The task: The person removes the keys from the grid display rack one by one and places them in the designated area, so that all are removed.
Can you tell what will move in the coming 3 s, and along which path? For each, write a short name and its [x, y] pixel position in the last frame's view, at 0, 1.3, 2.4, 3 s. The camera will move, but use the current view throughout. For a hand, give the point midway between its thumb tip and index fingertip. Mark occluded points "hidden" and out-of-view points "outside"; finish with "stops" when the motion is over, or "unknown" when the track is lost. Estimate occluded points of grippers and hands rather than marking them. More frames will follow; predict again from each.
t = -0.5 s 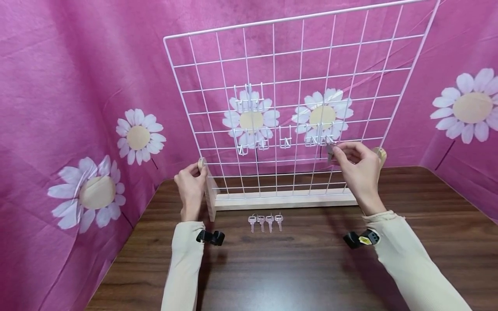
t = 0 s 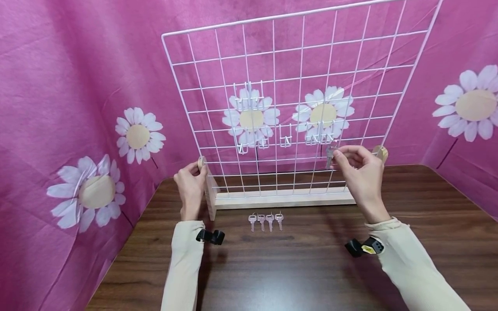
small silver key: [329, 157] [312, 194] [290, 219] [291, 221]
right hand: [343, 152] [323, 190] [298, 217] [298, 219]

